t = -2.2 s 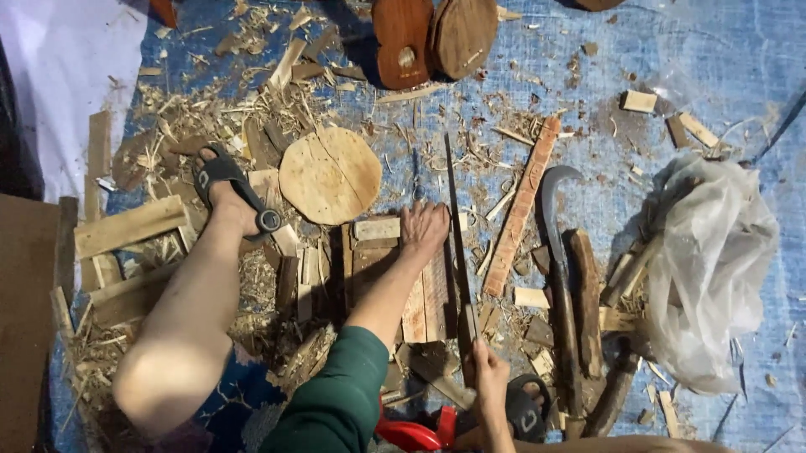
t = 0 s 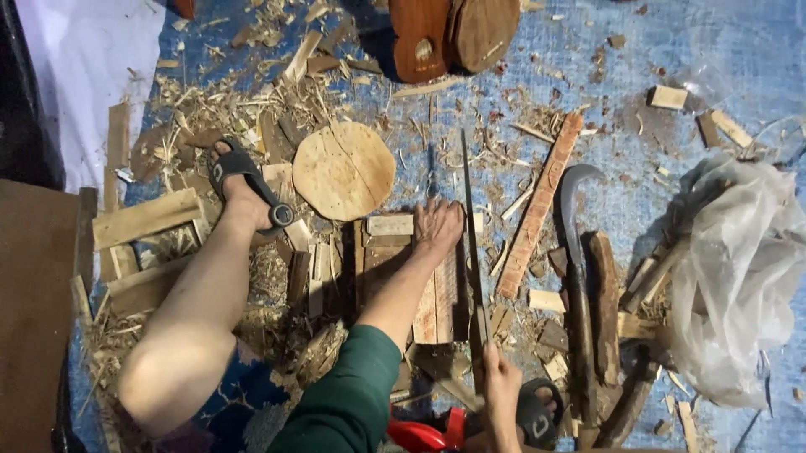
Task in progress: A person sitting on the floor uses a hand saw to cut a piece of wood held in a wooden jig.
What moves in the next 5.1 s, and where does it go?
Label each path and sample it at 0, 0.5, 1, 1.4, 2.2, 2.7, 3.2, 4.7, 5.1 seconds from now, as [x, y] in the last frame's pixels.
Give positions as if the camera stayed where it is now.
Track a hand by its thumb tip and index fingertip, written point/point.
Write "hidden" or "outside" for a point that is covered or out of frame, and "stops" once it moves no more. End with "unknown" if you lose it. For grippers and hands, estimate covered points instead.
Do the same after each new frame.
hand saw with wooden handle: [476, 258] [477, 262] [479, 245] [484, 249] [474, 249] [473, 244] [473, 245] [471, 241] [475, 236]
left hand: [460, 207]/[458, 203] [449, 206]/[450, 197] [463, 200]/[458, 198] [461, 246]/[457, 220] [437, 317]/[453, 302] [452, 306]/[455, 274] [430, 241]/[417, 218] [451, 192]/[440, 192] [451, 193]/[446, 189]
right hand: [492, 339]/[481, 367] [494, 349]/[483, 374] [495, 334]/[480, 359] [498, 332]/[486, 351] [493, 316]/[486, 338] [491, 304]/[480, 325] [492, 304]/[480, 328] [492, 323]/[480, 345] [493, 317]/[480, 339]

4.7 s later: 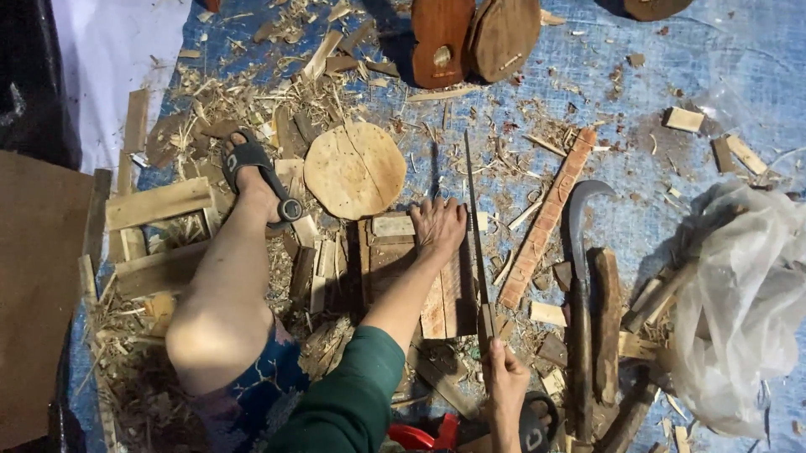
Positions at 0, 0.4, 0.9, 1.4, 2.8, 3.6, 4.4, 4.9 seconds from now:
left hand: [462, 207]/[450, 206] [462, 208]/[457, 203] [463, 203]/[453, 212] [461, 205]/[450, 219] [461, 207]/[454, 198] [462, 208]/[452, 214] [462, 206]/[453, 217] [463, 209]/[455, 222]
right hand: [495, 342]/[482, 363] [497, 337]/[482, 358] [497, 346]/[486, 367] [495, 346]/[486, 371] [496, 358]/[486, 381] [494, 347]/[481, 366] [495, 346]/[482, 361] [495, 357]/[481, 371]

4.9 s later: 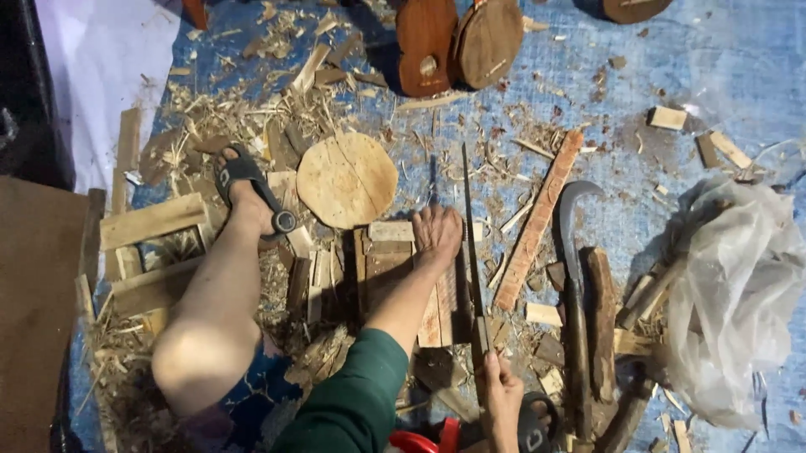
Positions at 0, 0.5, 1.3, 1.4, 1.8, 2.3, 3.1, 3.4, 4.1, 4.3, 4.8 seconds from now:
right hand: [492, 362]/[479, 377] [492, 366]/[477, 387] [491, 368]/[482, 388] [491, 352]/[478, 369] [487, 354]/[472, 373] [487, 350]/[472, 366] [487, 344]/[474, 360] [494, 368]/[481, 383] [493, 365]/[483, 388] [493, 347]/[486, 377] [494, 359]/[484, 383]

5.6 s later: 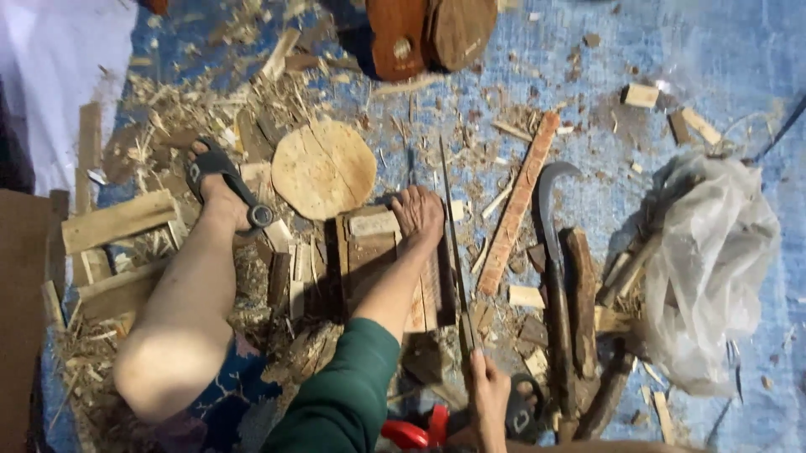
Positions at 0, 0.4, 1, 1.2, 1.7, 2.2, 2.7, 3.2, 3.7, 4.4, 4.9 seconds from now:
hand saw with wooden handle: [458, 267] [457, 261] [460, 258] [459, 269] [463, 237] [458, 233] [458, 231] [456, 227] [459, 250] [474, 245] [465, 244]
left hand: [431, 187]/[423, 193] [432, 189]/[424, 195] [433, 189]/[427, 195] [433, 188]/[427, 192] [433, 188]/[425, 194] [431, 194]/[426, 190] [436, 190]/[426, 190] [434, 189]/[426, 196] [434, 192]/[426, 194] [435, 186]/[428, 192] [441, 207]/[438, 197]
right hand: [476, 347]/[463, 367] [474, 335]/[468, 365] [479, 339]/[466, 357] [477, 347]/[466, 370] [477, 321]/[465, 342] [474, 316]/[462, 332] [473, 312]/[462, 331] [473, 306]/[464, 330] [483, 331]/[469, 350] [491, 332]/[479, 351] [483, 323]/[471, 346]

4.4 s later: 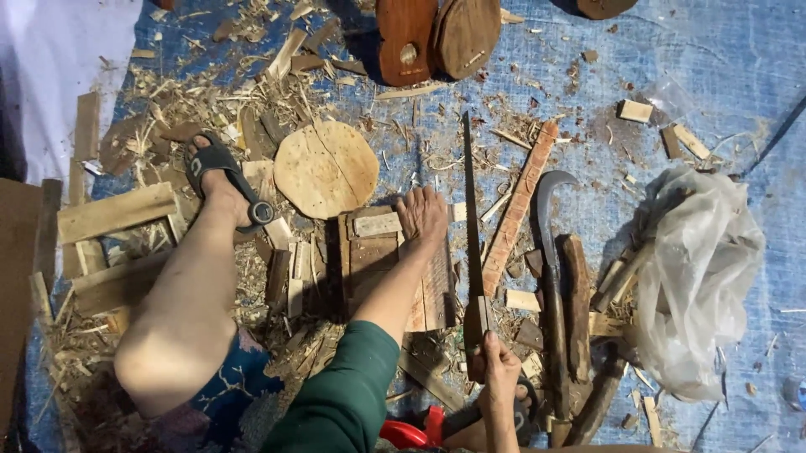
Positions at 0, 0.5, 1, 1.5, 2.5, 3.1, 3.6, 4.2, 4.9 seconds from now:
hand saw with wooden handle: [476, 249] [468, 248] [465, 249] [465, 244] [465, 251] [467, 233] [469, 238] [468, 251] [467, 259]
left hand: [438, 190]/[430, 196] [444, 211]/[440, 201] [446, 208]/[441, 198] [447, 199]/[436, 204] [444, 196]/[439, 200] [447, 200]/[443, 198] stops
right hand: [492, 335]/[479, 354] [485, 326]/[472, 348] [481, 327]/[470, 349] [480, 324]/[468, 345] [478, 326]/[467, 347] [480, 314]/[467, 333] [481, 314]/[468, 334] [486, 327]/[472, 350] [484, 337]/[474, 365]

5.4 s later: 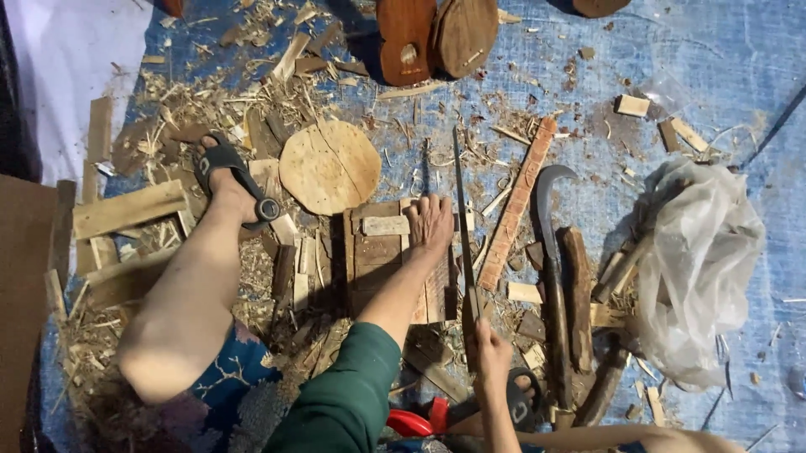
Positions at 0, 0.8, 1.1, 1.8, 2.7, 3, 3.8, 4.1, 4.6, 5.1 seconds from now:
hand saw with wooden handle: [466, 247] [467, 260] [464, 257] [469, 243] [462, 241] [463, 246] [460, 233] [457, 230] [459, 252] [461, 247]
right hand: [483, 319]/[472, 345] [482, 339]/[471, 356] [484, 336]/[474, 354] [481, 323]/[469, 339] [477, 322]/[465, 340] [475, 325]/[464, 345] [473, 314]/[462, 333] [471, 310]/[462, 331] [475, 326]/[466, 352] [475, 324]/[465, 346]

